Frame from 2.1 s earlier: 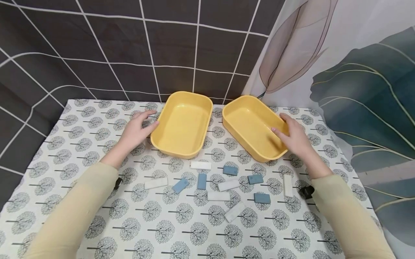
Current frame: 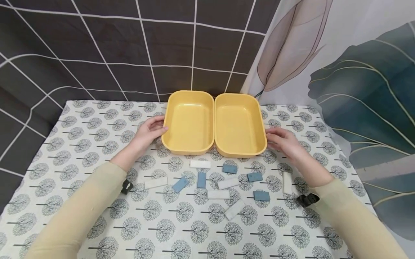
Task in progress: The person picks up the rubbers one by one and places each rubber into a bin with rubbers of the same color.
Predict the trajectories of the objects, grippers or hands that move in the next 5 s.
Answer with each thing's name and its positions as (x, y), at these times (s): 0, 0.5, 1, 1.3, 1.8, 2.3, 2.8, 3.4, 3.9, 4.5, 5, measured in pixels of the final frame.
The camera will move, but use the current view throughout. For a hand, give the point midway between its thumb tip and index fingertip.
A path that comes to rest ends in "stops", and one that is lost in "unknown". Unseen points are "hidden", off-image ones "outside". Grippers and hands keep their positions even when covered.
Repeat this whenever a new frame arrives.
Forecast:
white rectangular eraser: (287, 183) (287, 183) (287, 183) (287, 183) (287, 183) (284, 183) (268, 160) (237, 132) (203, 130) (191, 137) (188, 142)
right hand: (268, 133) (283, 156) (290, 175) (290, 178) (290, 180) (287, 179) (268, 157) (235, 128) (201, 127) (188, 135) (184, 140)

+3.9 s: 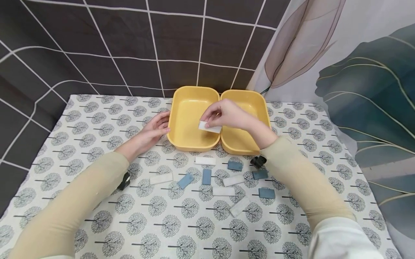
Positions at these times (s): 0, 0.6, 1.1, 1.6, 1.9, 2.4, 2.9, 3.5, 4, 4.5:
white rectangular eraser: (209, 127) (197, 134) (194, 139) stops
right hand: (207, 124) (193, 131) (190, 137) (189, 138) (189, 138) (191, 134) (201, 136) (225, 161) (238, 181) (245, 198)

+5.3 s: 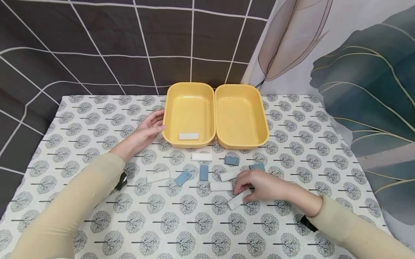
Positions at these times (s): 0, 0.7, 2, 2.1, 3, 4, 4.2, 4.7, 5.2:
white rectangular eraser: (239, 199) (240, 200) (203, 147) (200, 144) (192, 126) (189, 128) stops
right hand: (243, 201) (245, 202) (207, 147) (204, 143) (196, 125) (192, 125) stops

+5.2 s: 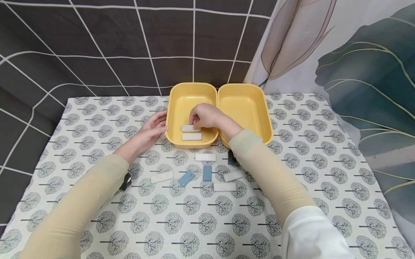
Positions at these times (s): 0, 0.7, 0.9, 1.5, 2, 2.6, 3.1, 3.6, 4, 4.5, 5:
right hand: (194, 126) (195, 126) (196, 126) (195, 126) (194, 119) (203, 125) (215, 145) (221, 166) (228, 173) (231, 176) (231, 179)

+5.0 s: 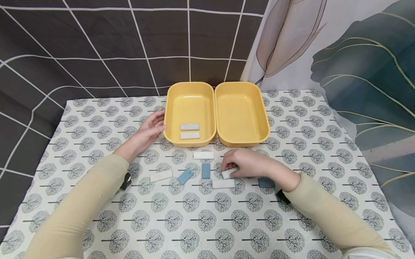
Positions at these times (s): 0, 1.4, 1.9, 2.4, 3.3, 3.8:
white rectangular eraser: (232, 172) (231, 171) (223, 160) (216, 142) (205, 118) (198, 112)
right hand: (229, 176) (228, 173) (221, 162) (212, 143) (201, 116) (195, 109)

